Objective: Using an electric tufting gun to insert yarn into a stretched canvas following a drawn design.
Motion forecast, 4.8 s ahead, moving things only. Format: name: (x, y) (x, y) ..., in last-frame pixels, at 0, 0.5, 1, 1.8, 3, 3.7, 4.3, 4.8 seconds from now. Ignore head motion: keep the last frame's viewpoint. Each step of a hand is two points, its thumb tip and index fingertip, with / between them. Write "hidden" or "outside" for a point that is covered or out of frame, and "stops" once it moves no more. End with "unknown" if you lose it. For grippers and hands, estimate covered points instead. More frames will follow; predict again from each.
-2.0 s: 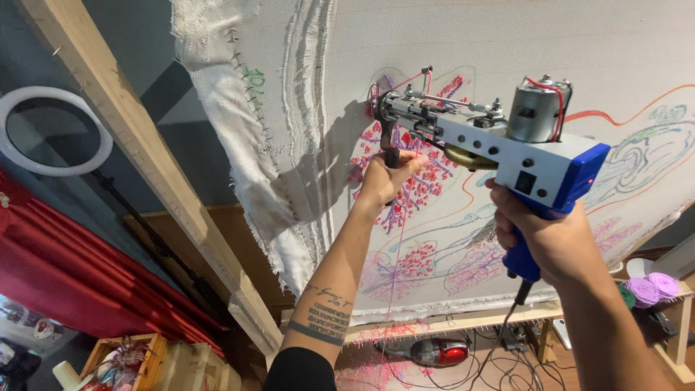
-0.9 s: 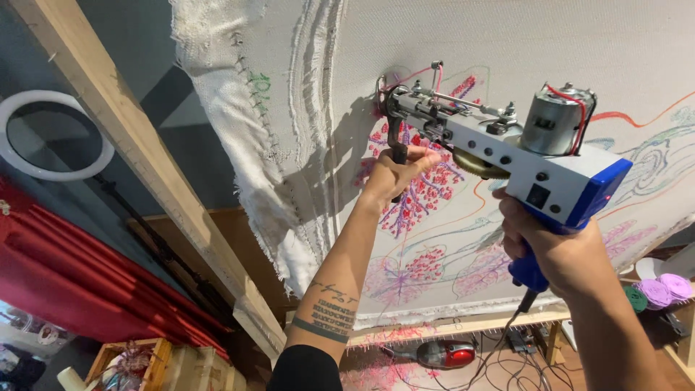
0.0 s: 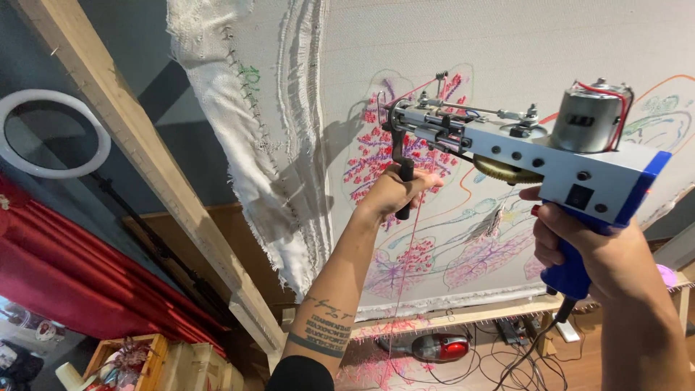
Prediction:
blue and silver tufting gun: (543, 160) (520, 150) (531, 164) (504, 150) (509, 148) (562, 154) (540, 160) (503, 150)
pink-red yarn strand: (410, 244) (405, 240) (401, 238) (403, 232) (393, 221) (410, 232) (415, 240) (403, 234)
left hand: (431, 180)/(438, 183) (427, 171)/(428, 174) (431, 170)/(432, 167) (424, 158)/(420, 156) (419, 149)/(421, 144) (429, 168)/(431, 167) (430, 188)/(429, 185) (419, 165)/(419, 160)
right hand: (540, 212)/(532, 194) (517, 202)/(511, 192) (520, 211)/(512, 201) (497, 201)/(491, 195) (498, 194)/(492, 181) (555, 204)/(535, 189) (536, 210)/(522, 195) (496, 205)/(490, 193)

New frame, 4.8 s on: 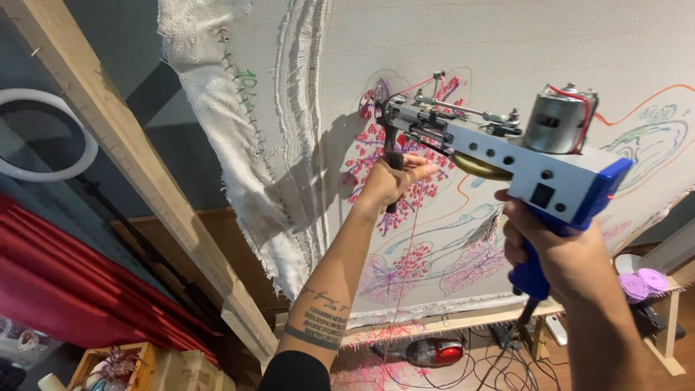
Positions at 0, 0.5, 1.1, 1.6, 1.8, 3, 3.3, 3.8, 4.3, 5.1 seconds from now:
blue and silver tufting gun: (516, 157) (498, 165) (513, 156) (576, 164) (595, 173) (514, 159) (510, 158) (527, 153) (573, 183) (568, 202)
pink-red yarn strand: (412, 239) (403, 231) (405, 226) (415, 240) (423, 244) (405, 237) (408, 232) (410, 234) (426, 238) (444, 237)
left hand: (430, 171)/(429, 166) (425, 157)/(423, 151) (429, 152)/(428, 145) (440, 166)/(449, 171) (452, 174)/(460, 176) (432, 161)/(429, 160) (429, 157)/(430, 152) (434, 160)/(436, 155) (446, 171)/(452, 173) (373, 120)/(367, 111)
right hand: (511, 212)/(504, 200) (482, 209)/(484, 212) (499, 203)/(497, 203) (570, 216)/(546, 202) (585, 226)/(560, 209) (504, 212)/(500, 211) (501, 209)/(502, 206) (519, 204)/(508, 196) (561, 232)/(540, 217) (567, 260)/(542, 235)

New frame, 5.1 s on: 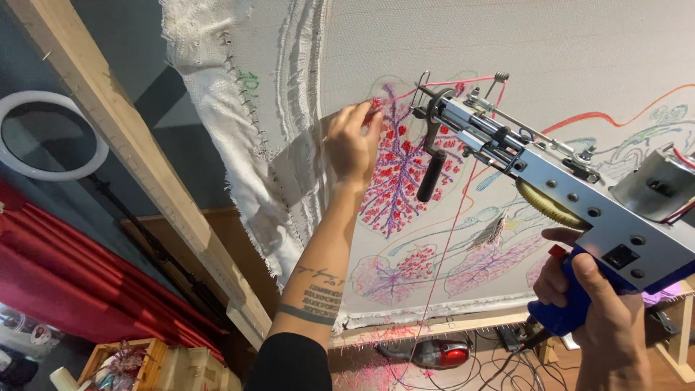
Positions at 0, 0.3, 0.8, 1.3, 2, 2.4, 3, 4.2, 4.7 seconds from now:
blue and silver tufting gun: (581, 199) (577, 199) (572, 202) (576, 201) (581, 205) (583, 212) (590, 218) (563, 215) (555, 196)
pink-red yarn strand: (450, 234) (449, 234) (444, 236) (445, 235) (446, 238) (449, 243) (453, 243) (425, 263) (422, 249)
left hand: (377, 113)/(370, 103) (374, 112)/(375, 105) (378, 122)/(364, 114) (363, 112)/(363, 108) (394, 123)/(393, 120) (396, 142)/(395, 137) (372, 95)/(369, 94) (453, 208)/(453, 207) (449, 185)/(445, 179)
right hand: (579, 259)/(553, 233) (573, 261)/(550, 234) (568, 261)/(544, 236) (574, 257)/(547, 235) (578, 269)/(554, 239) (582, 273)/(554, 246) (588, 279)/(559, 251) (562, 268)/(537, 246) (547, 244)/(525, 226)

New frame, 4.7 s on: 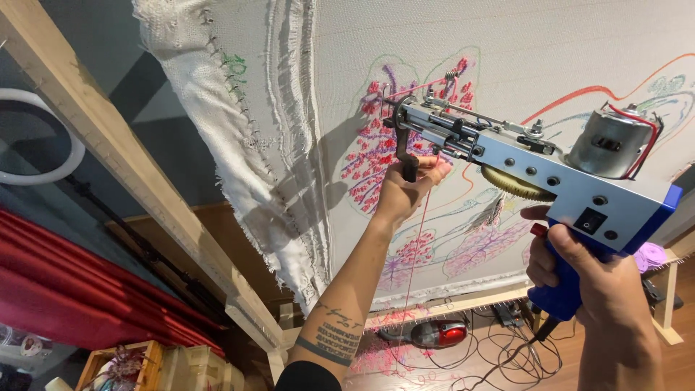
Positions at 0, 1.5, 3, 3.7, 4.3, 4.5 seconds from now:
blue and silver tufting gun: (556, 178) (504, 165) (603, 183) (569, 173) (542, 160) (530, 154)
pink-red yarn strand: (419, 239) (405, 224) (439, 238) (427, 238) (423, 230) (421, 223)
left hand: (444, 171)/(439, 165) (427, 144)/(425, 141) (461, 172)/(460, 172) (444, 170)/(449, 165) (442, 153)/(444, 154) (441, 145)/(441, 145)
right hand: (552, 229)/(527, 211) (486, 209)/(488, 206) (599, 238)/(573, 216) (564, 222)/(541, 213) (532, 209)/(520, 204) (519, 204)/(511, 202)

